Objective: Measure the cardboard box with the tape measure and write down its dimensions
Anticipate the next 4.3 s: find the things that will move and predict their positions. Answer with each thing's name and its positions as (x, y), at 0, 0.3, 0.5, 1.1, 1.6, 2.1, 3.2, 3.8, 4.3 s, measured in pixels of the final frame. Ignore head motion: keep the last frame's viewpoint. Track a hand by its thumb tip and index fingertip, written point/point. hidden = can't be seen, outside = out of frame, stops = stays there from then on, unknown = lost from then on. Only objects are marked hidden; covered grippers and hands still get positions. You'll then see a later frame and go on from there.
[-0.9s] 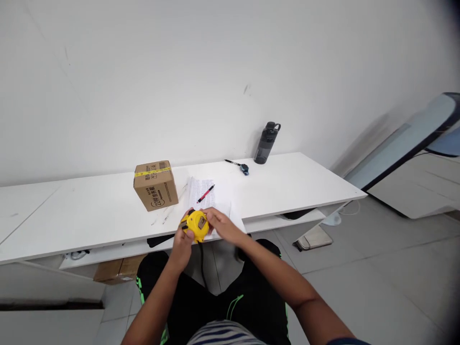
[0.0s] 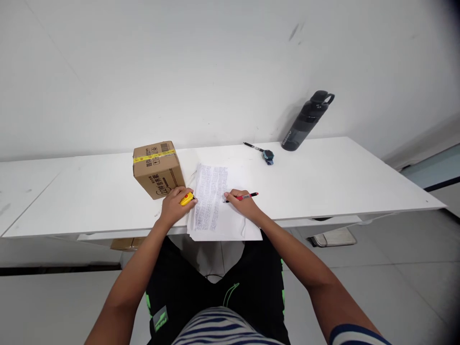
small cardboard box with yellow tape: (159, 169) (159, 169) (159, 169) (159, 169) (159, 169) (159, 169) (159, 169) (159, 169) (158, 178)
yellow tape measure: (187, 198) (186, 198) (184, 196) (183, 195) (182, 194) (182, 194) (192, 210) (178, 142) (177, 148)
red and black pen: (242, 197) (241, 198) (241, 199) (242, 197) (243, 196) (244, 195) (210, 190) stops
left hand: (195, 200)/(193, 192) (194, 199)/(194, 191) (191, 197)/(191, 190) (190, 195)/(190, 188) (191, 195)/(189, 187) (190, 194)/(189, 187) (152, 230)/(167, 214) (119, 164)/(111, 177) (133, 167)/(129, 182)
right hand: (225, 193)/(230, 203) (225, 195)/(233, 205) (225, 195)/(231, 205) (226, 195)/(232, 205) (228, 194)/(237, 204) (228, 192)/(238, 203) (182, 225)/(188, 200) (179, 148)/(173, 129) (181, 155)/(177, 141)

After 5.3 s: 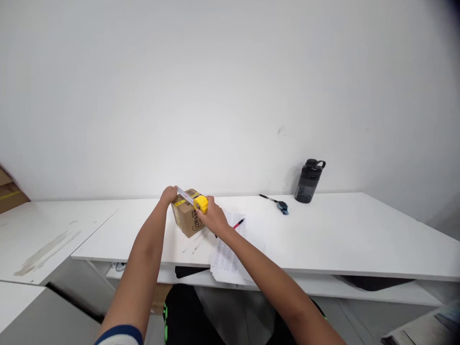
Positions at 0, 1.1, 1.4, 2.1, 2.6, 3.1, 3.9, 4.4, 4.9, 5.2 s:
small cardboard box with yellow tape: (188, 215) (176, 232) (168, 244) (181, 250) (185, 243) (182, 245) (185, 237) (186, 230) stops
yellow tape measure: (201, 204) (203, 198) (179, 207) (170, 220) (207, 218) (211, 220) stops
red and black pen: (238, 224) (238, 224) (238, 224) (238, 224) (238, 224) (238, 224) (234, 228) (267, 236) (261, 234) (261, 233)
left hand: (181, 183)/(179, 189) (150, 231)/(152, 231) (147, 234)/(147, 231) (169, 232)/(171, 222) (171, 229)/(169, 220) (168, 231)/(167, 221) (170, 227)/(168, 219) stops
right hand: (199, 211)/(203, 198) (197, 204)/(205, 190) (170, 215)/(177, 206) (167, 229)/(171, 218) (203, 232)/(207, 220) (209, 237)/(213, 223) (241, 227)/(239, 224) (252, 230)/(252, 239) (247, 240)/(260, 245) (248, 239)/(261, 245)

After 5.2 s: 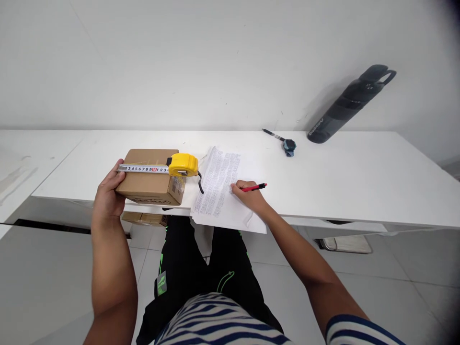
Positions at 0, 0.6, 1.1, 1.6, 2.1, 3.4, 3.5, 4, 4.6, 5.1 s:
small cardboard box with yellow tape: (151, 176) (151, 177) (153, 176) (146, 191) (139, 195) (154, 189) (153, 189) (153, 181) (149, 184) (152, 181)
yellow tape measure: (183, 165) (183, 165) (183, 165) (183, 165) (183, 165) (140, 158) (151, 160) (190, 168) (188, 169) (192, 175)
red and black pen: (250, 188) (251, 188) (257, 188) (247, 208) (210, 226) stops
left hand: (126, 172)/(123, 161) (126, 173)/(122, 161) (126, 172)/(123, 160) (120, 179)/(120, 166) (117, 183)/(118, 170) (136, 173)/(125, 163) (135, 173)/(129, 162) stops
right hand: (231, 187)/(244, 193) (231, 186)/(245, 194) (232, 186)/(244, 194) (231, 192)/(238, 201) (231, 186)/(225, 176) (131, 166)/(124, 149) (141, 169)/(135, 152) (181, 177)/(178, 157) (181, 179)/(179, 158) (182, 184)/(191, 165)

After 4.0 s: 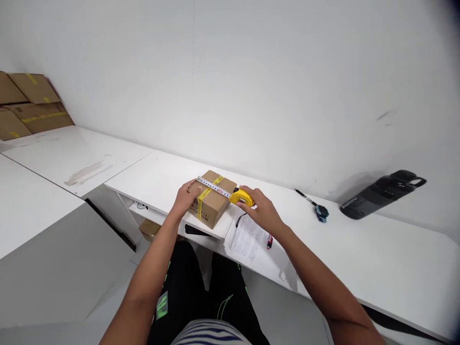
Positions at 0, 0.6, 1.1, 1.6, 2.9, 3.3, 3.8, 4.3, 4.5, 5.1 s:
small cardboard box with yellow tape: (213, 198) (210, 198) (211, 198) (210, 197) (210, 214) (213, 213) (210, 205) (212, 206) (212, 210) (216, 188)
yellow tape measure: (242, 198) (239, 198) (238, 204) (233, 205) (195, 188) (199, 188) (241, 191) (228, 186) (196, 183) (269, 202)
left hand: (201, 187)/(198, 180) (201, 187)/(197, 180) (200, 186)/(196, 179) (200, 186)/(195, 179) (200, 208)/(186, 190) (200, 208)/(188, 193) (201, 206)/(190, 192) (203, 205)/(190, 191) (203, 205)/(187, 192) (211, 185)/(193, 179)
right hand: (239, 203)/(239, 187) (237, 204)/(238, 188) (233, 208)/(241, 196) (228, 210)/(236, 203) (193, 195)/(188, 179) (199, 196)/(192, 181) (243, 198)/(237, 181) (226, 193)/(222, 177) (198, 190)/(193, 175) (269, 212)/(281, 190)

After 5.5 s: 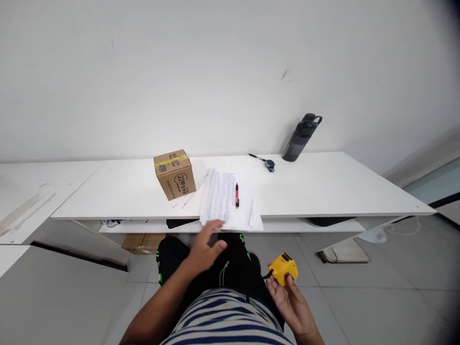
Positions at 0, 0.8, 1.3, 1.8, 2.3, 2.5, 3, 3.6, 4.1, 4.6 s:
yellow tape measure: (283, 269) (216, 185) (211, 174) (217, 174) stops
red and black pen: (237, 196) (236, 200) (231, 184) (249, 185) stops
left hand: (218, 234)/(216, 217) (220, 187)/(222, 182) (218, 176)/(221, 173) (222, 178)/(221, 172) (220, 179)/(225, 173) stops
right hand: (285, 270)/(275, 265) (234, 185)/(237, 181) (234, 173)/(232, 172) (239, 174)/(235, 183) (233, 181)/(237, 188) (232, 181)/(236, 188) (233, 181)/(238, 188) (234, 181)/(239, 188) stops

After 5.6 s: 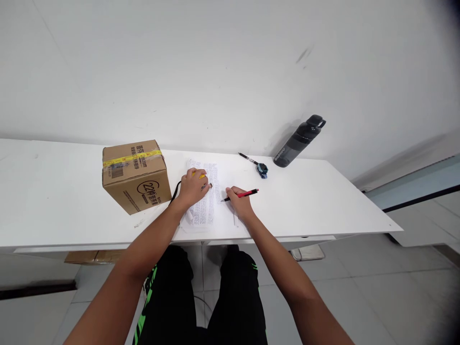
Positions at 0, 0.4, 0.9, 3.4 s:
yellow tape measure: (202, 177) (201, 177) (200, 176) (207, 201)
red and black pen: (241, 195) (241, 194) (242, 194) (218, 202)

